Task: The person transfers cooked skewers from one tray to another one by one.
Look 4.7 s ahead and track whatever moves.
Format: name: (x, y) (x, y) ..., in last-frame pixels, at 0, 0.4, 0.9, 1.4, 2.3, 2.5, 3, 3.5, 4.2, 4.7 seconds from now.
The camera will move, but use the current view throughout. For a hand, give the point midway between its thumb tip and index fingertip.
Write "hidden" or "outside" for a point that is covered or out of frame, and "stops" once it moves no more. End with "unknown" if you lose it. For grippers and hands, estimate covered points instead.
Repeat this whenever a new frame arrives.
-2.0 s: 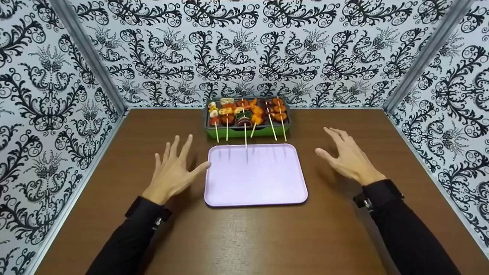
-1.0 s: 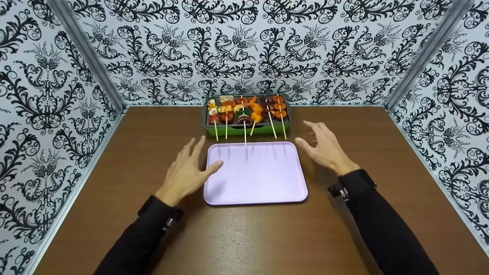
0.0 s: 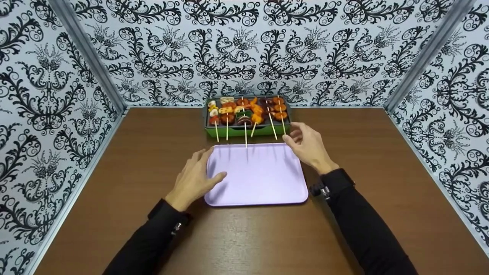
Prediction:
skewer of three round orange-brown pieces: (280, 116) (280, 116) (280, 116) (280, 116) (281, 114) (280, 115) (282, 116) (284, 117) (289, 125) (289, 137)
left hand: (220, 162) (216, 164) (212, 167) (209, 170) stops
right hand: (289, 132) (286, 131) (285, 132) (284, 132) (284, 132) (285, 132) (286, 133) (288, 137) (292, 148) (291, 164)

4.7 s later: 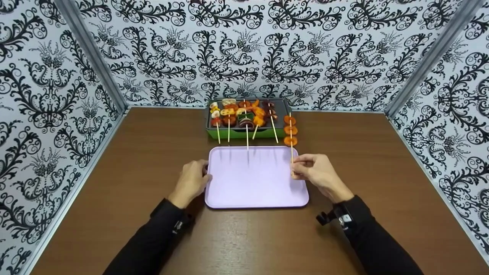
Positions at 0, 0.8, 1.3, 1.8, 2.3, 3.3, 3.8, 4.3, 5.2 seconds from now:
skewer of three round orange-brown pieces: (290, 141) (279, 160) (267, 166) (254, 170) (240, 174) (221, 177) (217, 180) stops
right hand: (292, 167) (283, 188) (272, 194) (261, 198) (246, 201) (224, 205) (219, 209) (221, 206) (244, 173)

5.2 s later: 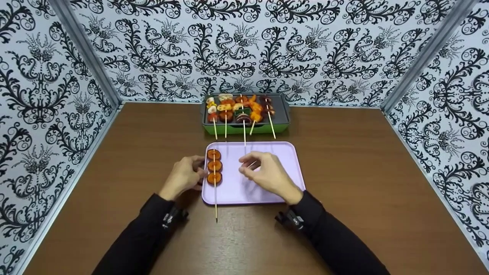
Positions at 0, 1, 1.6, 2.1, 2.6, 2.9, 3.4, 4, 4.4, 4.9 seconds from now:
right hand: (241, 169) (274, 137) (277, 126) (274, 126) (272, 127) (273, 128) (273, 127) (272, 130) (271, 135) (271, 144)

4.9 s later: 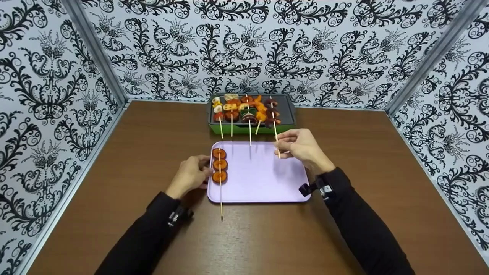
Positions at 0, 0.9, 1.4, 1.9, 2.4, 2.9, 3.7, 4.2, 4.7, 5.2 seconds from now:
dark red octopus tentacle skewer: (274, 121) (275, 142) (273, 154) (268, 162) (259, 165) (249, 167) (239, 169) (235, 170) stops
right hand: (277, 145) (279, 169) (277, 182) (272, 189) (264, 193) (255, 195) (244, 197) (240, 197) (238, 197) (237, 196)

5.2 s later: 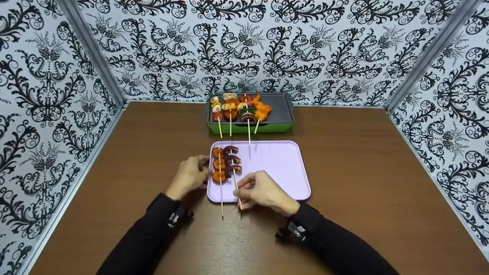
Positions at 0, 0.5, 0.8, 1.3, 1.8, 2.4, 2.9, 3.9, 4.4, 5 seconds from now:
right hand: (236, 195) (237, 192) (240, 189) (246, 182) (251, 170) (259, 154) (262, 139) (259, 129) stops

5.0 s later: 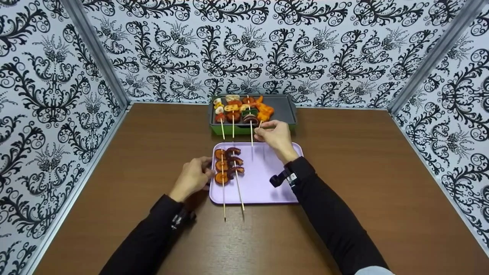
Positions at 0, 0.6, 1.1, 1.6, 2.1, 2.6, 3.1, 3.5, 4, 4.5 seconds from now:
orange chicken wing skewer: (265, 113) (266, 113) (267, 114) (268, 115) (268, 116) (273, 115) (273, 121) (274, 129) (273, 137) (273, 148)
right hand: (259, 130) (262, 131) (266, 132) (268, 134) (269, 136) (272, 139) (274, 148) (275, 157) (274, 167) (275, 179)

